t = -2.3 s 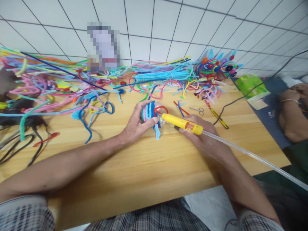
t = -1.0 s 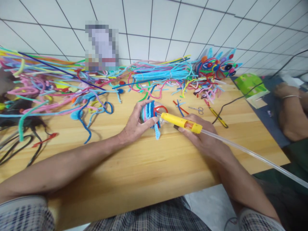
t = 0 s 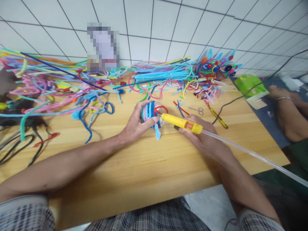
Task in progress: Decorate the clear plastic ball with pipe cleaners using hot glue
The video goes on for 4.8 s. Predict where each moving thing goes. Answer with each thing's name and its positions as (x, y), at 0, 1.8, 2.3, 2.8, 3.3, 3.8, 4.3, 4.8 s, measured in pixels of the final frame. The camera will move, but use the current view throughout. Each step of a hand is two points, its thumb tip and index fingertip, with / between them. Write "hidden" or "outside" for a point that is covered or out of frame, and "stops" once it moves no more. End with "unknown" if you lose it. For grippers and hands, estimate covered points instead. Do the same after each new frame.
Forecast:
yellow hot glue gun: (182, 124) hidden (246, 117) stops
small metal scissors: (198, 110) (198, 110) (198, 110) (197, 108) (165, 123) stops

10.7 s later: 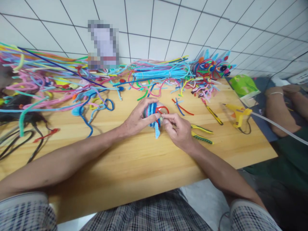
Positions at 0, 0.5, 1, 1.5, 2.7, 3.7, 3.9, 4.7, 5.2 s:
small metal scissors: (165, 118) (166, 119) (179, 107) hidden hidden hidden hidden hidden hidden
left hand: (160, 116)/(159, 102) (156, 111)/(156, 102) (151, 102)/(151, 98) (154, 106)/(154, 102) (155, 105)/(155, 102) (154, 103)/(154, 102) (155, 103)/(154, 104) (152, 115)/(159, 106) (152, 117)/(160, 105)
right hand: (166, 120)/(160, 117) (167, 121)/(162, 117) (176, 107)/(174, 104) (159, 124)/(153, 113) (162, 120)/(156, 111) (160, 124)/(152, 112) (160, 126)/(153, 112) (160, 128)/(155, 113) (160, 126)/(157, 108)

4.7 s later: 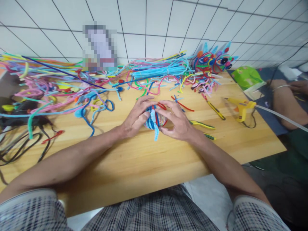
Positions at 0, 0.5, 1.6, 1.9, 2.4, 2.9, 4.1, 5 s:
clear plastic ball decorated with pipe cleaners: (155, 117) (156, 115) (157, 113) (158, 112) (156, 111) (155, 110) (149, 113) (150, 114)
left hand: (149, 113)/(157, 104) (150, 115)/(158, 103) (159, 130)/(153, 97) (157, 120)/(151, 99) (150, 108)/(153, 100) (147, 105)/(153, 99) (142, 93)/(150, 98) (140, 94)/(148, 102)
right hand: (159, 126)/(153, 110) (159, 124)/(155, 106) (163, 114)/(164, 101) (164, 113)/(166, 98) (163, 114)/(162, 105) (162, 118)/(163, 102) (155, 105)/(158, 97) (158, 96)/(159, 97)

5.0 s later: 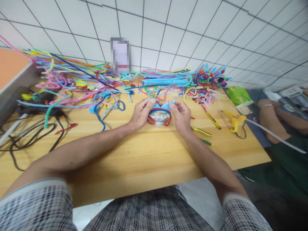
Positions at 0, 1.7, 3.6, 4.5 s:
clear plastic ball decorated with pipe cleaners: (160, 116) (163, 111) (148, 96) (142, 86)
pliers with yellow-green handles: (199, 134) (199, 134) (180, 133) (162, 120)
left hand: (157, 99)/(159, 106) (167, 115)/(160, 101) (141, 94)/(138, 92) (131, 82)/(134, 84)
right hand: (169, 102)/(168, 103) (162, 113)/(165, 101) (184, 134)/(181, 131) (164, 123)/(165, 123)

